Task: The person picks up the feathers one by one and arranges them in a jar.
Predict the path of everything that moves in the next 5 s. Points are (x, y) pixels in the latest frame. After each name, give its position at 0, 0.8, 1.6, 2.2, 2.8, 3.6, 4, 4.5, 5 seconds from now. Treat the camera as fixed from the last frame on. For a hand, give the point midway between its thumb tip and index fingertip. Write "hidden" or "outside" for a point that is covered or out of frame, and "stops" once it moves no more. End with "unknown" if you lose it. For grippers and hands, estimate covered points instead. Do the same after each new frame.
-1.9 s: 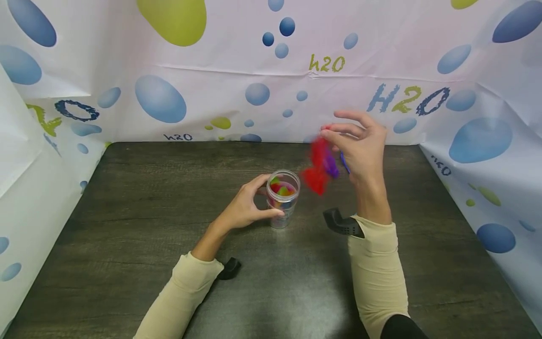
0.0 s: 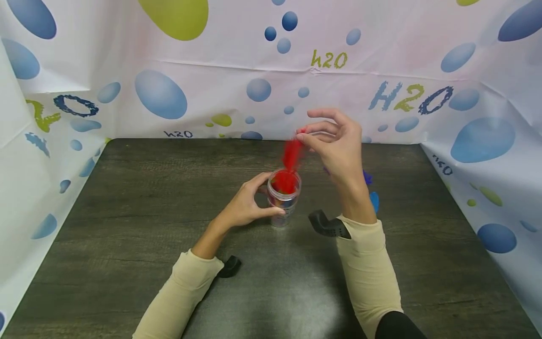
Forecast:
red feather: (289, 168) (290, 175) (288, 179) stops
right hand: (302, 124) (303, 134) (303, 143) (298, 151) (302, 152) (299, 151) (300, 153) (324, 144) (349, 140)

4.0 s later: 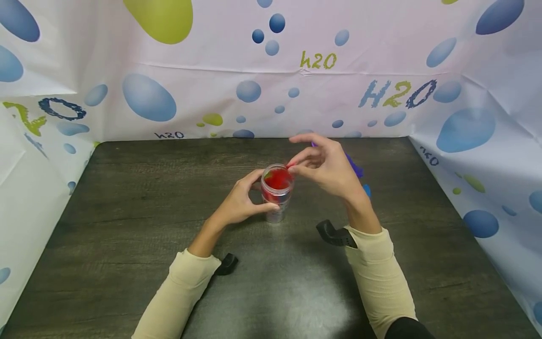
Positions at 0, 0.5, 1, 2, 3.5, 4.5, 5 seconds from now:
right hand: (289, 155) (313, 145) (338, 140) (346, 143) (343, 144) stops

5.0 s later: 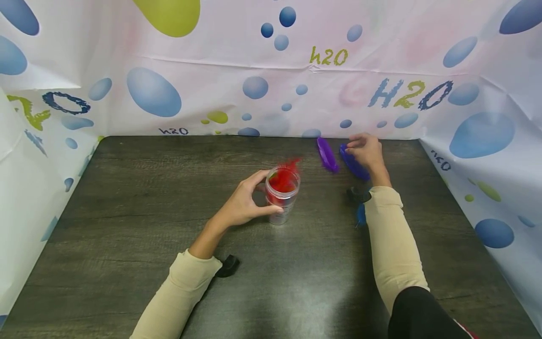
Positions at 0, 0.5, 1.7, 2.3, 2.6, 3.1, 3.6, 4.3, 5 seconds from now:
right hand: (348, 145) (347, 149) (350, 150) (355, 149) (361, 145) (366, 140) (367, 137) (366, 131) (363, 132)

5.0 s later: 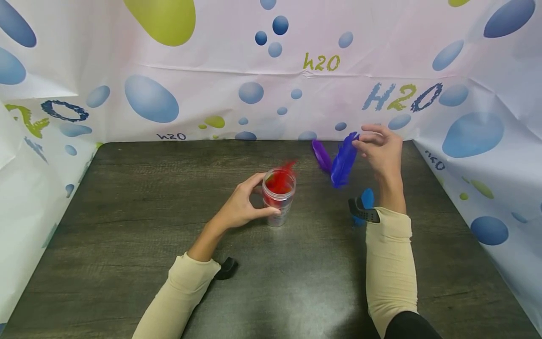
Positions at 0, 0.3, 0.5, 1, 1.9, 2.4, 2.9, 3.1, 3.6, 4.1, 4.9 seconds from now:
dark blue feather: (344, 162) (344, 162) (344, 162) (341, 163) (333, 162) (330, 161) (325, 158) (324, 157) (316, 159) (305, 158) (291, 162)
right hand: (357, 134) (357, 134) (358, 134) (357, 134) (353, 131) (353, 127) (350, 122) (348, 120) (338, 119) (326, 118) (309, 127)

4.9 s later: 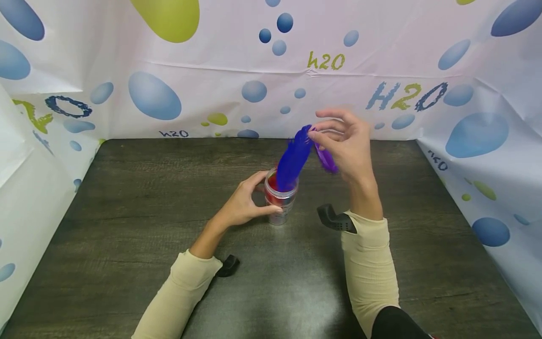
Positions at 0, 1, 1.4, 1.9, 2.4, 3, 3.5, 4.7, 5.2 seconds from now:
dark blue feather: (294, 160) (286, 172) (284, 179) (286, 192) stops
light blue feather: (369, 207) (369, 207) (369, 207) (369, 207) (369, 207) (369, 207) (369, 207) (369, 207) (366, 218)
right hand: (312, 124) (300, 139) (296, 145) (295, 146) (307, 143) (330, 140) (354, 146) (371, 185) (372, 189)

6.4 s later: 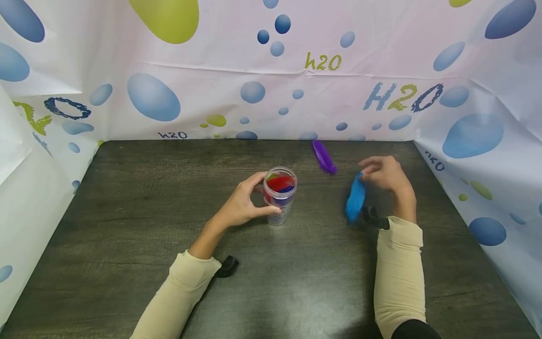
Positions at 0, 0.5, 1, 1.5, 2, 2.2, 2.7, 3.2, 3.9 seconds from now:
light blue feather: (356, 199) (342, 174) stops
right hand: (361, 171) (357, 158) (360, 152) (363, 150) (359, 148) (357, 146) (356, 143) stops

